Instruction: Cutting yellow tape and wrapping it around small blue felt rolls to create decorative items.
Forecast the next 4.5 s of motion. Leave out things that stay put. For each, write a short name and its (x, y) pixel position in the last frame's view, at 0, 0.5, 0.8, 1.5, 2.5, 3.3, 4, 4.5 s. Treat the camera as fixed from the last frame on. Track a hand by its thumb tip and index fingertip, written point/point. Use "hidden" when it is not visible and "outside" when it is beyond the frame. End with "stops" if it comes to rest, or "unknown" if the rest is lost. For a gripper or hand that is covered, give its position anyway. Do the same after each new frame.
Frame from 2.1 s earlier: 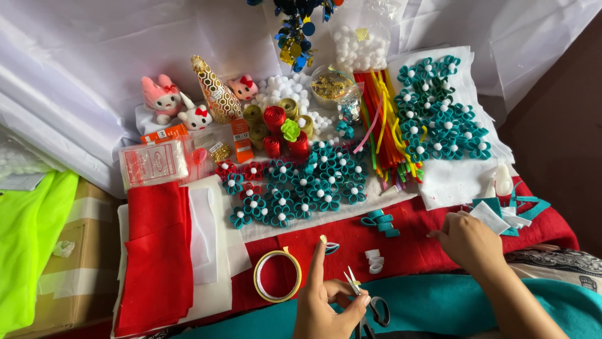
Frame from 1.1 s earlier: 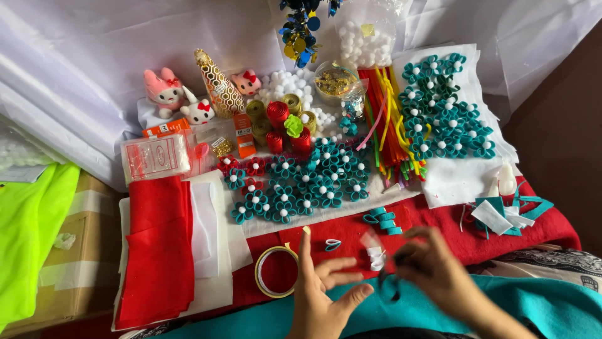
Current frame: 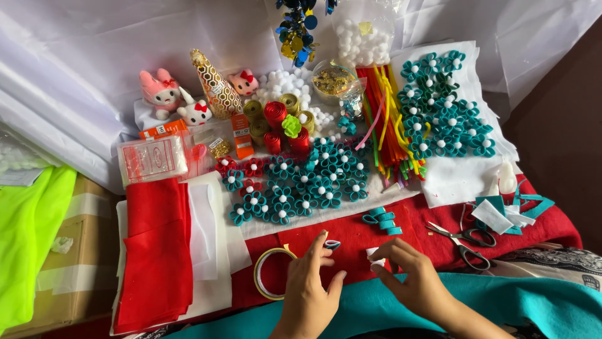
small piece of yellow tape: (325, 233) (346, 236) (340, 229) (343, 226) (357, 237) (339, 235) (334, 238) (331, 239)
teal felt loop with white lining: (332, 245) (332, 245) (332, 245) (345, 258) (356, 272) (345, 262) stops
left hand: (344, 274)/(325, 232) (359, 269)/(347, 235) (352, 269)/(341, 231) (350, 262)/(345, 227) (363, 277)/(359, 238) (349, 268)/(341, 237) (348, 268)/(335, 239) (350, 267)/(333, 238)
right hand: (373, 268)/(371, 262) (382, 270)/(376, 272) (378, 273)/(376, 276) (370, 265)/(371, 268) (368, 269)/(371, 269) (385, 257)/(378, 253) (373, 282)/(376, 267) (384, 276)/(389, 277)

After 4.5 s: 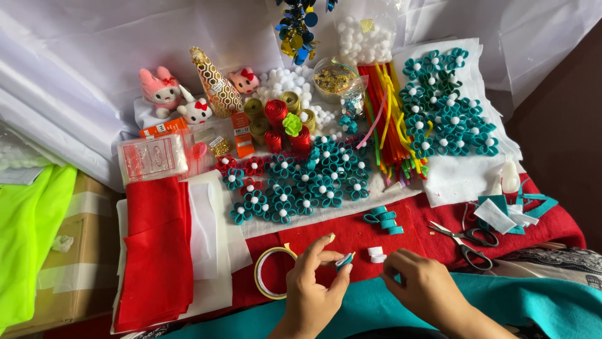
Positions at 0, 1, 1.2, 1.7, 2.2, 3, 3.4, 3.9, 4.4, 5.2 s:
small piece of yellow tape: (331, 236) (342, 246) (340, 247) (340, 245) (344, 243) (346, 242) (348, 242) (344, 239) (348, 241) (336, 241)
teal felt loop with white lining: (344, 261) (356, 274) (356, 273) (355, 271) (360, 262) (361, 259) (362, 257) (361, 260) (367, 270) (365, 271)
white felt loop: (375, 268) (368, 269) (367, 268) (364, 269) (366, 261) (366, 258) (367, 256) (367, 261) (369, 273) (365, 274)
left hand: (349, 265)/(333, 236) (361, 276)/(344, 244) (360, 275)/(342, 243) (362, 274)/(341, 242) (361, 277)/(342, 241) (363, 271)/(346, 238) (359, 268)/(348, 237) (361, 268)/(345, 235) (370, 280)/(348, 238) (365, 279)/(334, 239)
right hand: (384, 274)/(389, 275) (374, 273)/(370, 264) (372, 273)/(367, 265) (369, 275)/(364, 263) (380, 265)/(364, 252) (372, 271)/(371, 267) (370, 273)/(369, 268) (379, 272)/(376, 266) (376, 276)/(376, 268) (376, 277)/(371, 260)

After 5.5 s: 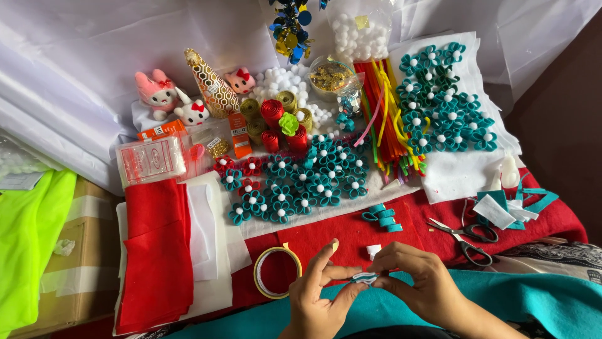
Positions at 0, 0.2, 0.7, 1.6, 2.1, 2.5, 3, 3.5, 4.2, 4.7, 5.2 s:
small piece of yellow tape: (335, 245) (334, 244) (325, 243) (309, 234) (311, 233) (317, 239) (324, 241) (335, 242) (334, 242) (327, 239) (346, 251)
teal felt loop with white lining: (363, 278) (362, 277) (364, 257) (338, 264) (342, 259) (349, 263) (353, 266) (360, 265) (360, 266) (354, 263) (358, 269)
white felt loop: (366, 281) (365, 280) (364, 265) (338, 260) (346, 262) (352, 267) (357, 269) (363, 268) (362, 268) (356, 266) (361, 272)
teal felt loop: (394, 228) (394, 228) (394, 228) (394, 228) (394, 226) (375, 253) (365, 273) stops
left hand: (366, 282)/(334, 242) (365, 281)/(333, 241) (353, 273)/(326, 239) (343, 268)/(314, 232) (349, 267)/(316, 231) (358, 277)/(319, 236) (362, 281)/(324, 241) (358, 275)/(334, 240) (360, 279)/(334, 238) (351, 277)/(326, 235) (356, 283)/(346, 250)
right hand: (374, 282)/(371, 272) (372, 282)/(370, 271) (371, 270)/(368, 258) (412, 214)/(409, 215) (392, 229)/(395, 225) (379, 265)/(384, 259) (376, 281)/(371, 270) (366, 281)/(374, 271) (373, 283)/(377, 278) (368, 280)/(371, 267) (374, 277)/(374, 270)

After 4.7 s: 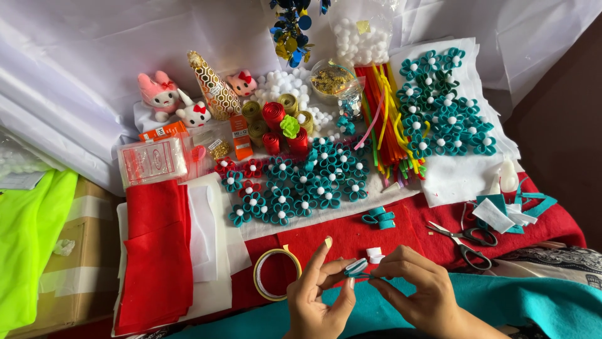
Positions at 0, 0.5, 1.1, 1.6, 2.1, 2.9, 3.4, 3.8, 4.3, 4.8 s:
small piece of yellow tape: (328, 242) (347, 254) (330, 243) (335, 244) (349, 252) (372, 265) (376, 256) (376, 260) (373, 258) (370, 257)
teal felt loop with white lining: (355, 266) (360, 272) (351, 261) (353, 266) (376, 295) (357, 269) (363, 272) (361, 276) stops
white felt loop: (357, 269) (362, 275) (355, 264) (356, 269) (378, 299) (362, 271) (367, 274) (365, 276) (358, 274) (363, 278)
teal felt loop: (363, 276) (367, 278) (372, 275) (406, 248) (411, 242) stops
left hand: (352, 281)/(328, 238) (357, 286)/(347, 253) (348, 270)/(335, 243) (346, 268)/(340, 242) (373, 293)/(378, 280) (362, 277)/(359, 258) (360, 275)/(363, 265) (370, 285)/(365, 265) (364, 281)/(358, 265) (372, 288)/(362, 265)
right hand: (368, 283)/(372, 271) (375, 280)/(375, 274) (385, 280)/(387, 277) (412, 246)/(411, 244) (371, 274)/(374, 275) (378, 271)/(376, 273) (369, 279)/(377, 258) (375, 276)/(379, 261) (383, 268)/(381, 274) (375, 280)/(380, 262)

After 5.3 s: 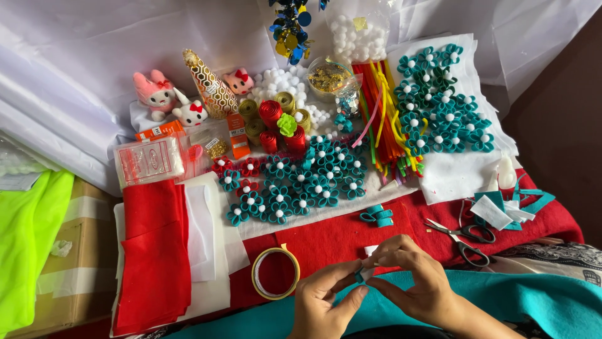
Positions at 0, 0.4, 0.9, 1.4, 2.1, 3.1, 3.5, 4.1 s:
teal felt loop with white lining: (360, 276) (362, 277) (362, 271) (361, 270) (363, 272) (339, 258) (340, 263) (341, 267)
white felt loop: (367, 274) (367, 276) (364, 273) (363, 272) (362, 277) (343, 260) (342, 265) (344, 270)
teal felt loop: (367, 217) (367, 217) (367, 217) (367, 217) (367, 217) (367, 217) (367, 217) (385, 256)
left hand: (368, 288)/(365, 260) (367, 284)/(369, 262) (362, 278)/(362, 264) (358, 277)/(359, 266) (367, 285)/(361, 273) (342, 270)/(340, 254) (341, 272)/(338, 263) (346, 276)/(338, 260)
right hand: (365, 282)/(377, 260) (367, 284)/(379, 265) (366, 290)/(376, 266) (378, 273)/(377, 275) (373, 275)/(377, 277) (372, 260)/(374, 255) (376, 231)/(378, 217) (375, 265)/(376, 253)

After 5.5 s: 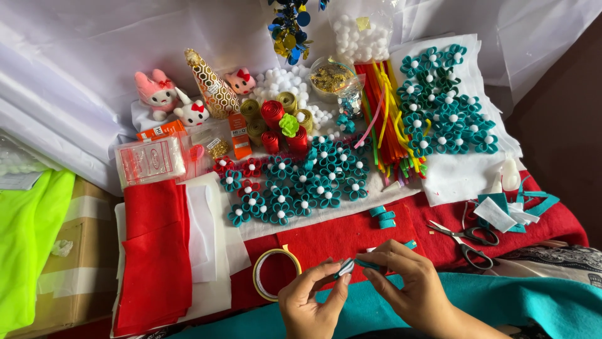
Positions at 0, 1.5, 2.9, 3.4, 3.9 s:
teal felt loop with white lining: (343, 267) (353, 269) (361, 284) (360, 291) (356, 275)
white felt loop: (347, 269) (350, 269) (361, 281) (360, 288) (359, 271)
teal felt loop: (367, 265) (358, 272) (362, 288) (362, 295) (356, 279)
left hand: (349, 277)/(339, 262) (359, 283)/(344, 263) (361, 290)/(349, 264) (363, 296)/(361, 278) (359, 283)/(335, 239)
right hand: (366, 272)/(357, 256) (360, 279)/(363, 266) (367, 287)/(374, 285) (366, 300)/(380, 300) (365, 286)/(361, 271)

